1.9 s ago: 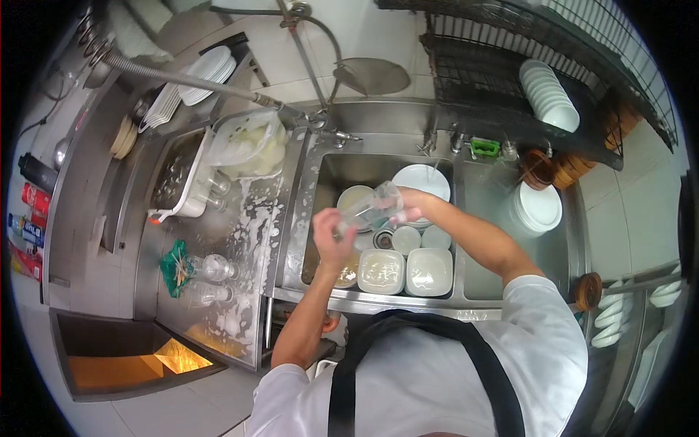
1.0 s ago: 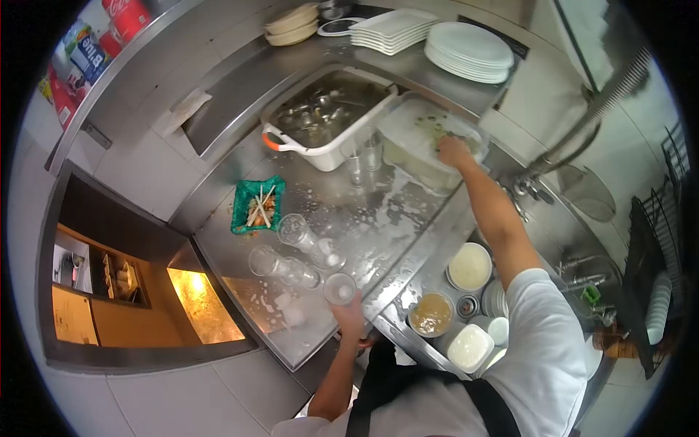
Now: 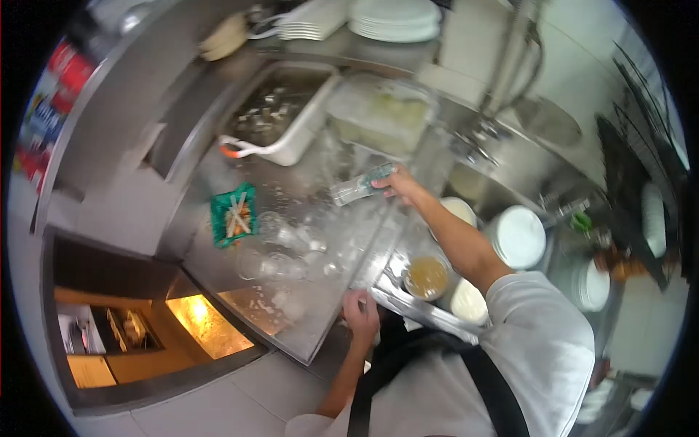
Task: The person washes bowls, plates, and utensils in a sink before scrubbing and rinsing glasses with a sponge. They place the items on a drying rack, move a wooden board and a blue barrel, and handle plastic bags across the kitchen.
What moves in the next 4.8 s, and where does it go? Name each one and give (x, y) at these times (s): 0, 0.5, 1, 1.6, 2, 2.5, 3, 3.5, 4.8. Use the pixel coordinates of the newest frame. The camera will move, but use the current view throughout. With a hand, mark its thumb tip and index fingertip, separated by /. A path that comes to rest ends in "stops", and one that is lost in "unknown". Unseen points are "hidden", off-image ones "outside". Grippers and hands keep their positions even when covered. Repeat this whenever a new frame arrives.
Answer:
green sponge: (380, 175) (482, 266) (498, 281) (493, 247) (409, 149) (355, 96) (403, 161) (445, 229) (495, 288)
tall clear glass: (358, 187) (456, 260) (473, 271) (472, 242) (376, 221) (340, 233) stops
tall clear glass: (326, 135) (326, 135) (326, 135) (326, 135) (326, 135) (326, 135) (334, 140) (428, 221) (471, 273)
left hand: (370, 297)/(362, 290) (450, 243)/(446, 239) (469, 254)/(467, 258) (461, 254)/(454, 247) (401, 242)/(374, 229) (356, 237)/(329, 238) (364, 254)/(335, 247) (435, 257)/(417, 235) (477, 260)/(478, 268)
right hand: (373, 177)/(372, 176) (485, 276)/(476, 260) (500, 288)/(495, 274) (491, 235)/(486, 229) (397, 153)/(403, 143) (362, 108)/(357, 96) (327, 151)/(327, 141) (446, 211)/(437, 212) (495, 303)/(490, 287)

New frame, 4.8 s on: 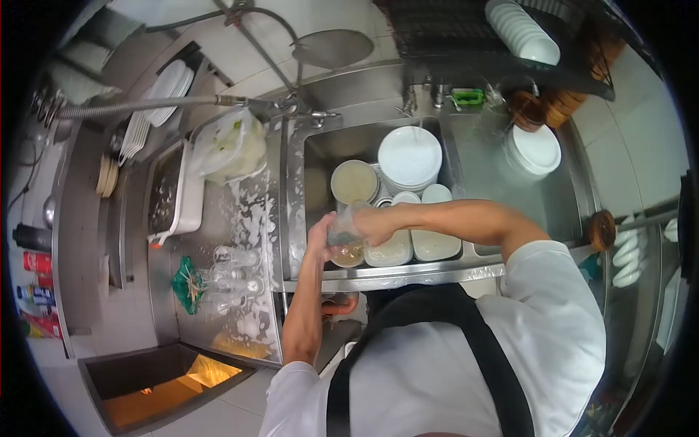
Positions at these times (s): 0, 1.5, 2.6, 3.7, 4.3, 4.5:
green sponge: (347, 231) (212, 155) stops
tall clear glass: (242, 286) (242, 286) (242, 286) (234, 284) (452, 217) (506, 201)
tall clear glass: (346, 225) (278, 244) (356, 218) (394, 204) (495, 189) (514, 196)
metal swivel faucet spout: (437, 96) (437, 96) (433, 91) hidden (513, 86) (513, 86)
left hand: (331, 214)/(339, 219) (276, 240)/(269, 233) (377, 223)/(351, 218) (255, 272)/(239, 280) (456, 234)/(450, 208) (506, 221)/(500, 203)
right hand: (362, 243)/(343, 232) (356, 131)/(350, 135) (433, 86)/(440, 80) (388, 234)/(399, 207) (498, 202)/(520, 185) (517, 208)/(531, 187)

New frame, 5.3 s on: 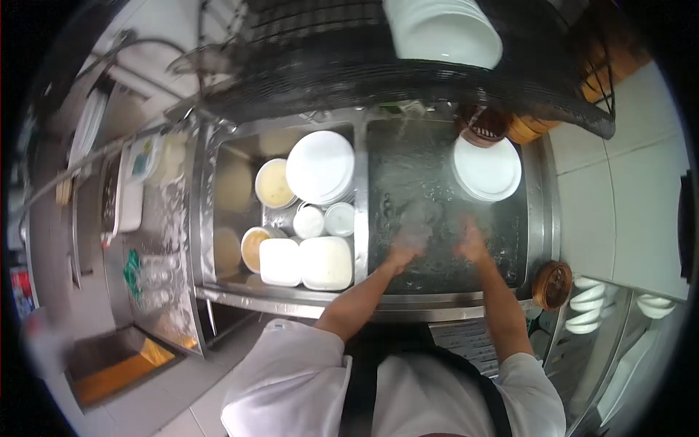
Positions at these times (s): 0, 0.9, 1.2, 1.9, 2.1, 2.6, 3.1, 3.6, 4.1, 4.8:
tall clear glass: (413, 229) (365, 240) (406, 252) (404, 250) (392, 253) (290, 276) (405, 236) (400, 240) (308, 277) (110, 383)
tall clear glass: (465, 224) (428, 220) (456, 240) (463, 229) (436, 213) (358, 182) (455, 230) (465, 233) (358, 195) (428, 272)
left hand: (420, 245)/(417, 233) (378, 235)/(382, 234) (421, 251)/(404, 234) (421, 250)/(407, 235) (397, 248)/(395, 233) (277, 262)/(295, 250) (428, 242)/(410, 225) (418, 250)/(398, 235) (296, 268)/(321, 254) (157, 386)/(103, 305)
right hand: (453, 246)/(459, 218) (415, 208)/(420, 186) (448, 244)/(455, 218) (458, 243)/(457, 214) (438, 226)/(425, 192) (350, 153)/(332, 176) (448, 240)/(454, 219) (452, 245)/(456, 224) (381, 187)/(368, 206) (446, 272)/(428, 260)

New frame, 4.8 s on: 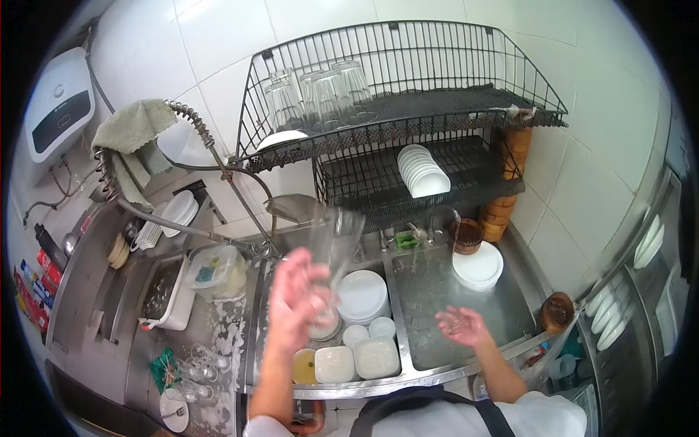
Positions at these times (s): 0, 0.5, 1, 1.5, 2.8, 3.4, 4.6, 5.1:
tall clear glass: (331, 253) (253, 88) (281, 106) (286, 28) (286, 89) hidden (286, 97) (286, 97)
tall clear glass: (452, 315) (485, 316) (493, 317) (501, 311) (497, 308) (354, 60) (320, 89) (320, 89)
small white dish: (282, 140) (282, 140) (282, 140) (282, 140) (282, 140) (278, 133) (269, 135) (267, 140)
left hand: (321, 303)/(300, 257) (246, 83)/(244, 70) (287, 85)/(284, 77) outside (329, 72)/(314, 48) (261, 131)/(266, 126) (245, 137)/(253, 124) (260, 143)/(260, 120)
right hand: (463, 308)/(449, 309) (502, 321)/(489, 317) (510, 322)/(496, 319) (517, 314)/(504, 310) (513, 303)/(499, 299) (389, 72)/(389, 38) (304, 55)/(303, 34) (453, 199)/(446, 186)

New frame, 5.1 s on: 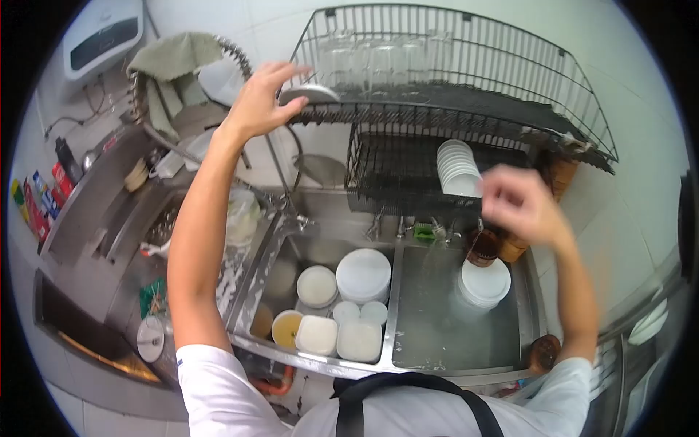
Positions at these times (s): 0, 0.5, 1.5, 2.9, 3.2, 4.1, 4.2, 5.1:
tall clear glass: hidden (196, 300) (190, 282) (470, 347) (477, 344) (400, 266) (424, 277) (474, 331)
tall clear glass: hidden (184, 310) (183, 301) (420, 340) (412, 337) (373, 298) (400, 300) (415, 338)
left hand: (297, 96)/(303, 72) (256, 325)/(261, 323) (199, 306)/(188, 309) (417, 357)/(415, 348) (420, 356)/(418, 349) (378, 309)/(383, 301) (406, 313)/(407, 306) (425, 344)/(418, 343)
right hand: (486, 211)/(482, 194) (444, 348)/(446, 347) (199, 309)/(202, 290) (456, 357)/(459, 351) (459, 361)/(461, 357) (404, 282)/(409, 274) (425, 297)/(433, 289) (461, 350)/(465, 345)

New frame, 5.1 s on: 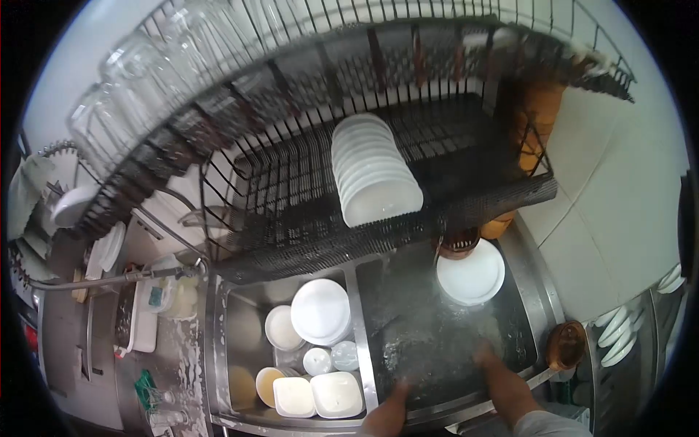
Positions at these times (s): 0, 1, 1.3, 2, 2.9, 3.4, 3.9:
tall clear glass: (475, 333) (453, 385) (488, 391) hidden hidden hidden hidden
tall clear glass: (408, 358) hidden outside hidden hidden hidden hidden
tall clear glass: hidden hidden hidden hidden (136, 435) (158, 417) (157, 416)
right hand: (466, 354)/(469, 344) (483, 402)/(467, 379) (526, 410)/(528, 377) unknown

